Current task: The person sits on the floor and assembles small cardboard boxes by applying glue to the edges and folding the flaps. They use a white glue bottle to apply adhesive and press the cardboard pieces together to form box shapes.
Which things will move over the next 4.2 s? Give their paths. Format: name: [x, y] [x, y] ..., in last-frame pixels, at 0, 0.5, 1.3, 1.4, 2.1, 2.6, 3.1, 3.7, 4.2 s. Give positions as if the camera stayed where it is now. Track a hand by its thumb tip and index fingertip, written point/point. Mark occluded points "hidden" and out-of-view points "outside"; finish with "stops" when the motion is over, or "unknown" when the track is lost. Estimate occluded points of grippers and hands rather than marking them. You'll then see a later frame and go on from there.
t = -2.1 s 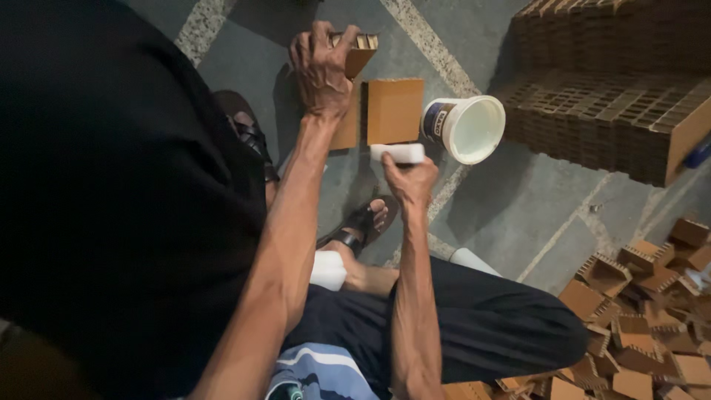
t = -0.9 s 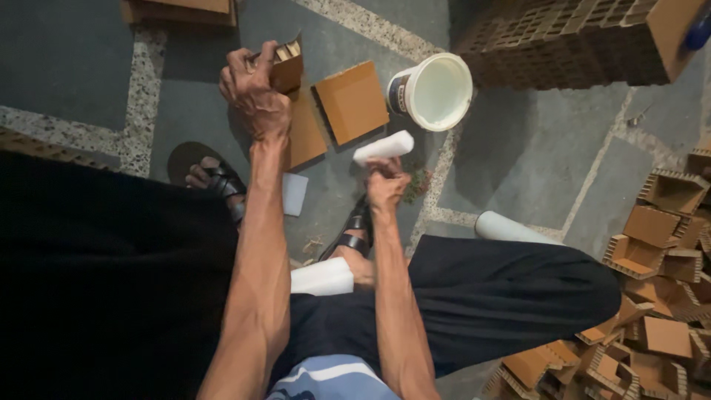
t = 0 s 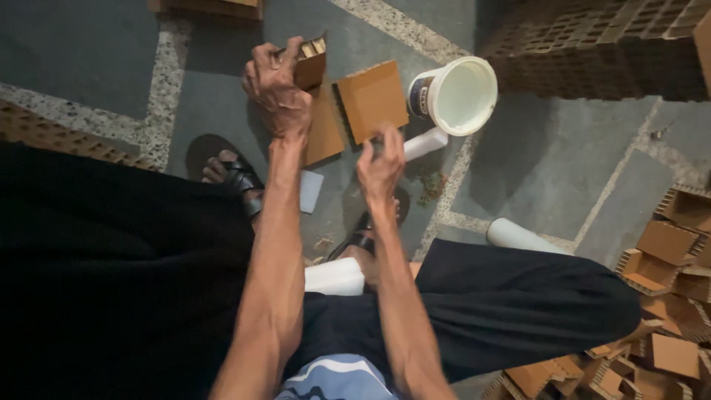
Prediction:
folding honeycomb cardboard corner piece: [331, 102] [325, 104] [343, 108] [344, 106] [342, 101] [339, 100] [327, 96] [334, 116] [334, 123]
left hand: [288, 79]/[297, 40] [288, 77]/[294, 42] [319, 66]/[336, 31] [323, 62]/[337, 27] [327, 60]/[340, 25] [330, 50]/[334, 30] [320, 52]/[327, 42] [341, 95]/[353, 77] [338, 113]/[359, 87]
right hand: [371, 147]/[377, 133] [363, 122]/[405, 81] [371, 135]/[402, 119] [370, 137]/[402, 120] [360, 135]/[388, 117] [349, 127]/[365, 118] [354, 127]/[357, 126] [347, 126]/[355, 124] [349, 132]/[357, 122]

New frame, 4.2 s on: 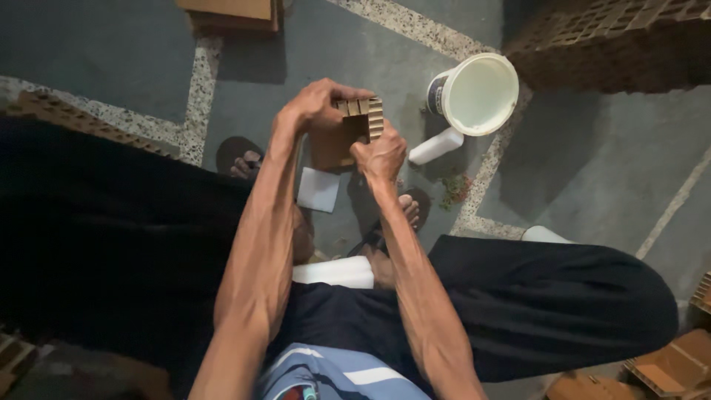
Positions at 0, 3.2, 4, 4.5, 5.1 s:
folding honeycomb cardboard corner piece: [347, 129] [362, 158] [349, 157] [349, 157] [341, 147]
thin rubber band: hidden [399, 147] [382, 142] [348, 137] [349, 140]
left hand: [350, 119]/[371, 93] [368, 122]/[368, 86] [345, 121]/[343, 120] [297, 110]/[299, 77] [303, 122]/[291, 107]
right hand: [362, 137]/[370, 127] [400, 142]/[400, 140] [438, 151]/[435, 149] [378, 148]/[402, 80] [372, 142]/[377, 109]

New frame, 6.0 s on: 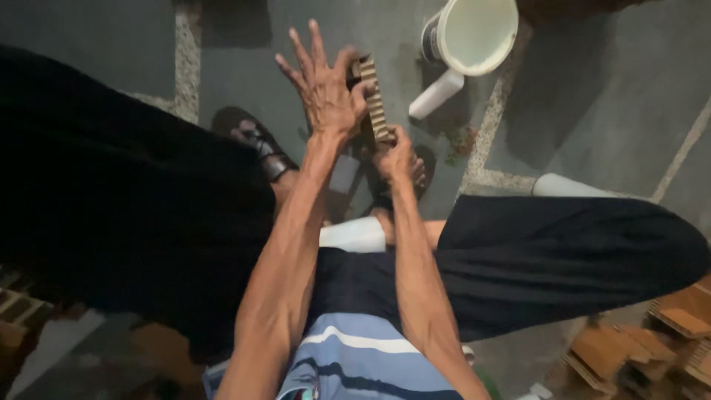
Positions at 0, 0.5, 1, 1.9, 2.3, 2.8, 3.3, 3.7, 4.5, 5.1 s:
folding honeycomb cardboard corner piece: [361, 106] [357, 104] [344, 92] [367, 82] [401, 82] [426, 90] [437, 100] [431, 97] [425, 94] [440, 98]
left hand: [367, 80]/[349, 44] [360, 91]/[354, 66] [358, 82]/[362, 53] [355, 85]/[362, 53] [363, 80]/[366, 45] [378, 76]/[380, 39] [379, 80]/[386, 41] [380, 80]/[384, 39] stops
right hand: [369, 148]/[382, 129] [356, 121]/[366, 119] [341, 117]/[356, 114] [337, 113]/[365, 90] [336, 112]/[360, 98] [332, 113]/[368, 92] [343, 112]/[373, 97] [338, 110]/[374, 92] [349, 105]/[371, 94] [390, 61]/[400, 42]

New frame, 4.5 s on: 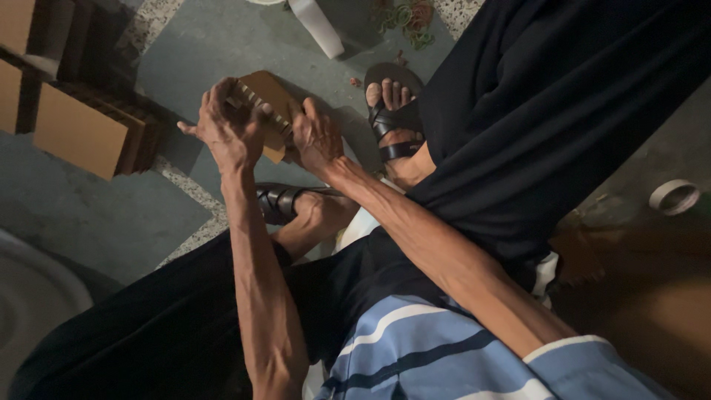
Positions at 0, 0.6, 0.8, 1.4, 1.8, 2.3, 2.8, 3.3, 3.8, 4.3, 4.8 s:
right hand: [292, 134]/[294, 110] [273, 75]/[262, 53] [260, 65]/[244, 66] [256, 63]/[241, 63] [287, 85]/[256, 66] [296, 97]/[274, 87] [308, 109]/[291, 107] [314, 115]/[295, 105] [306, 124]/[282, 106] [294, 132]/[280, 97] [311, 126]/[306, 115]

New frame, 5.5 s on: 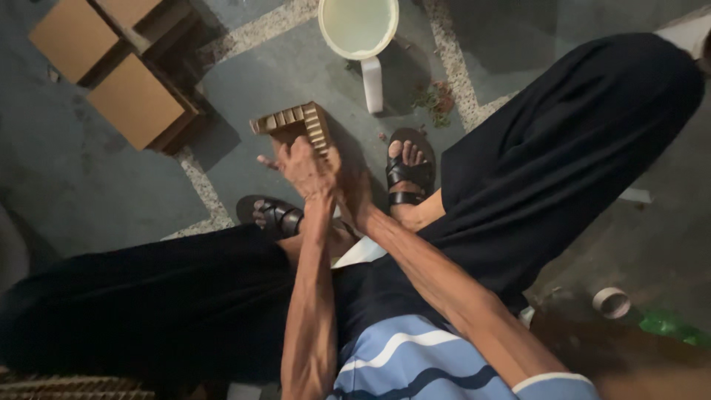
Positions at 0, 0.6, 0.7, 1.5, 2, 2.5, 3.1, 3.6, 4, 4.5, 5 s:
folding honeycomb cardboard corner piece: [297, 133] [287, 208] [289, 212] [290, 215] [291, 213] [289, 206] [292, 209] [297, 209] [305, 216] [311, 225] [314, 225]
square white foam pad: [356, 183] [376, 156] [353, 174] [334, 192] [325, 174] [374, 169] [366, 229] [385, 229] [356, 200] [355, 188] [352, 179]
thin rubber band: hidden [303, 221] [305, 225] [309, 230] [314, 227] [311, 228] [317, 235] [319, 229] [329, 235] [336, 238] [339, 234]
left hand: [336, 141]/[304, 138] [225, 227]/[246, 220] [230, 228]/[254, 223] [269, 220]/[252, 220] [271, 218]/[255, 220] [255, 225]/[254, 227] [259, 228]/[254, 233] [264, 226]/[258, 231] [279, 224]/[267, 228] [293, 224]/[276, 228] [292, 220]/[279, 226]
right hand: [336, 194]/[331, 169] [364, 163]/[374, 136] [346, 188]/[351, 161] [328, 202]/[312, 186] [319, 183]/[315, 169] [362, 192]/[370, 171] [372, 235]/[350, 225] [401, 235]/[369, 221] [347, 207]/[342, 196] [346, 196]/[354, 188] [338, 182]/[337, 173]

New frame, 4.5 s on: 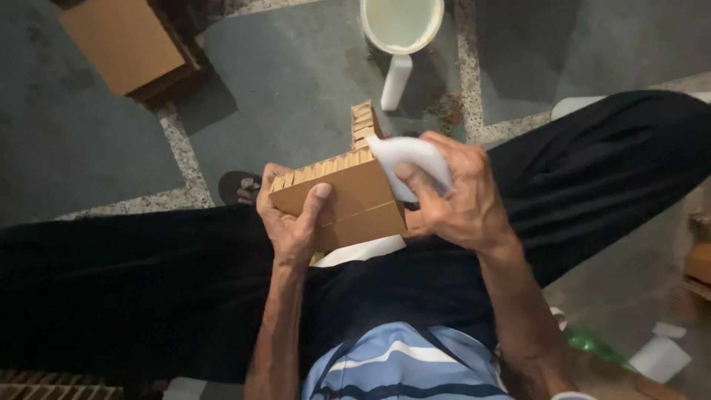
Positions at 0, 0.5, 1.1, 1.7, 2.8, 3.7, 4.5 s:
square white foam pad: [409, 164] [411, 154] [409, 171] [455, 167] [473, 187] [423, 220] [414, 213]
left hand: [325, 186]/[303, 186] [327, 182]/[306, 185] [319, 187]/[303, 188] [298, 181]/[293, 187] [291, 185]/[292, 188] [314, 185]/[307, 188] [319, 190]/[312, 191]
right hand: [400, 170]/[407, 164] [398, 154]/[396, 144] [396, 171]/[396, 155] [443, 168]/[443, 146] [466, 187]/[462, 158] [443, 227]/[395, 197] [437, 224]/[393, 187]

